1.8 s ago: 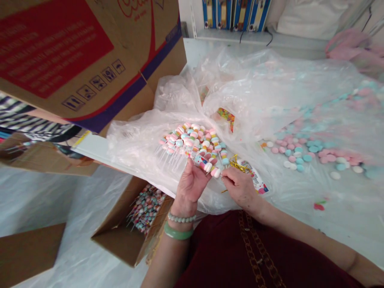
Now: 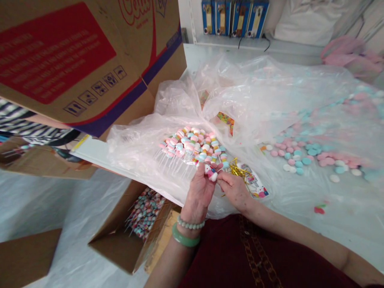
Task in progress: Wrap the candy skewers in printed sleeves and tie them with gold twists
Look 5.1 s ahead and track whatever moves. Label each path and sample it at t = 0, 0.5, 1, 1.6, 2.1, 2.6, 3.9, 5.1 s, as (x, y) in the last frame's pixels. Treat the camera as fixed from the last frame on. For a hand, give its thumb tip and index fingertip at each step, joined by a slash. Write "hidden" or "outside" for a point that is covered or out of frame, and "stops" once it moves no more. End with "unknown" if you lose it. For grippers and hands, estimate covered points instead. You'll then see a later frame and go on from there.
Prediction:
pink and white candy skewer: (210, 172) (204, 171) (208, 171) (208, 168) (207, 169) (209, 167) (208, 167) (201, 167)
clear printed sleeve: (208, 170) (198, 168) (204, 169) (206, 167) (205, 168) (206, 164) (206, 165) (199, 165)
left hand: (203, 161)/(209, 161) (189, 159)/(193, 159) (196, 156)/(203, 159) (204, 160)/(209, 161) (205, 162)/(206, 160) (212, 165)/(212, 162) (203, 159)/(207, 156) (202, 164)/(200, 159)
right hand: (218, 180)/(215, 186) (218, 181)/(216, 185) (219, 179)/(219, 185) (218, 177)/(221, 178) (220, 181)/(223, 180) (219, 176)/(220, 179) (219, 177)/(221, 179) (220, 181)/(219, 182)

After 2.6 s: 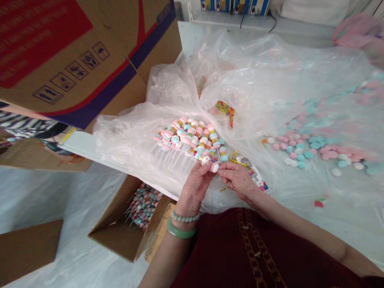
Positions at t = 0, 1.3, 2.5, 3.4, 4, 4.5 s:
pink and white candy skewer: (206, 162) (206, 162) (198, 162) (201, 162) (203, 163) (206, 169)
clear printed sleeve: (203, 159) (203, 160) (195, 160) (198, 159) (201, 161) (205, 168)
left hand: (209, 160)/(210, 157) (199, 154)/(204, 151) (199, 159)/(196, 154) (201, 154)/(205, 156) (209, 159)/(210, 158) (200, 160)/(205, 160)
right hand: (217, 171)/(218, 174) (217, 172)/(219, 174) (218, 177)/(217, 178) (218, 174)/(218, 177) (215, 172)/(217, 178) (214, 176)/(220, 182)

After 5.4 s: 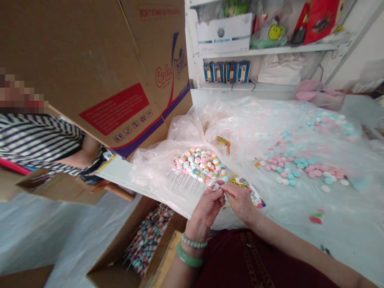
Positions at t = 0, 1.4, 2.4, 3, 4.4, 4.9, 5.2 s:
pink and white candy skewer: (213, 185) (224, 178) (226, 175) (225, 176) (216, 199) (198, 229) hidden
clear printed sleeve: (212, 184) (225, 175) (226, 173) (225, 174) (216, 202) (196, 229) hidden
gold twist tie: hidden hidden (235, 183) (228, 189) (228, 195) (215, 226) hidden
left hand: (223, 187)/(222, 188) (220, 191)/(220, 200) (226, 189)/(225, 194) (227, 186)/(225, 194) (210, 188)/(226, 197) unknown
right hand: (225, 192)/(218, 193) (222, 182)/(221, 182) (237, 186)/(235, 188) (230, 190)/(228, 194) (221, 191)/(226, 197) (211, 219)/(214, 221) (229, 187)/(231, 190)

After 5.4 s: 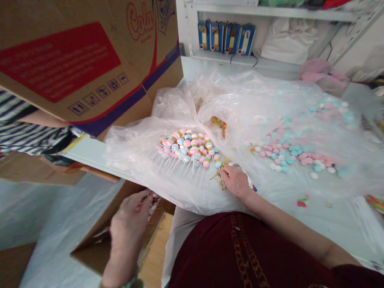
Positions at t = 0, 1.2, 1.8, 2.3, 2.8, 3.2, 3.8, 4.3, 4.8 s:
clear printed sleeve: hidden (246, 179) (208, 186) (206, 183) (200, 172) (186, 159) (183, 162) (187, 166) (193, 168)
blue, pink and yellow candy skewer: (216, 158) (216, 158) (216, 158) (219, 157) (222, 159) (217, 169) (212, 175) stops
right hand: (223, 170)/(225, 174) (254, 170)/(256, 174) (217, 168)/(220, 171) (225, 167)/(227, 170) (236, 169)/(236, 174) (234, 184)/(235, 189) (230, 187)/(230, 191) (227, 187)/(229, 191) (226, 188)/(226, 192)

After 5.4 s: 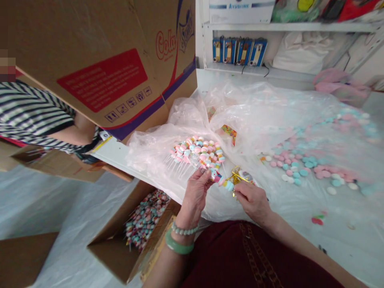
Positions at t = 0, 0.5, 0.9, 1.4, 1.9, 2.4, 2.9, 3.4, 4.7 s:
blue, pink and yellow candy skewer: (223, 182) (219, 181) (218, 184) (214, 184) (216, 180) (217, 182) (214, 182) (214, 179) (216, 177)
left hand: (212, 171)/(211, 169) (211, 171)/(211, 170) (208, 171)/(208, 169) (209, 174)/(208, 167) (208, 168)/(212, 169) (210, 169)/(213, 174) (210, 168)/(215, 169) (202, 162)/(207, 164) (209, 164)/(210, 162)
right hand: (236, 192)/(234, 197) (232, 193)/(234, 198) (231, 197)/(235, 197) (228, 198)/(231, 196) (229, 194)/(233, 194) (231, 190)/(233, 195) (226, 195)/(227, 199) (226, 193)/(228, 199) (226, 189)/(227, 192)

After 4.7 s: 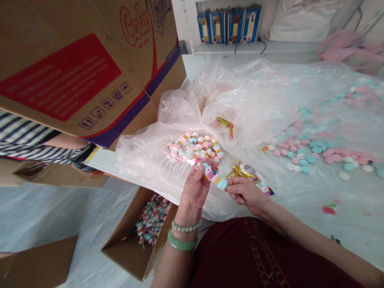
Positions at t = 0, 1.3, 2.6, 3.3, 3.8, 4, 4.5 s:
left hand: (204, 165)/(205, 161) (195, 159)/(203, 156) (199, 161)/(208, 163) stops
right hand: (226, 190)/(227, 192) (226, 189)/(228, 191) (230, 182)/(230, 180) (225, 190)/(227, 192) (223, 195)/(228, 196) (224, 190)/(228, 194) (226, 191)/(224, 194)

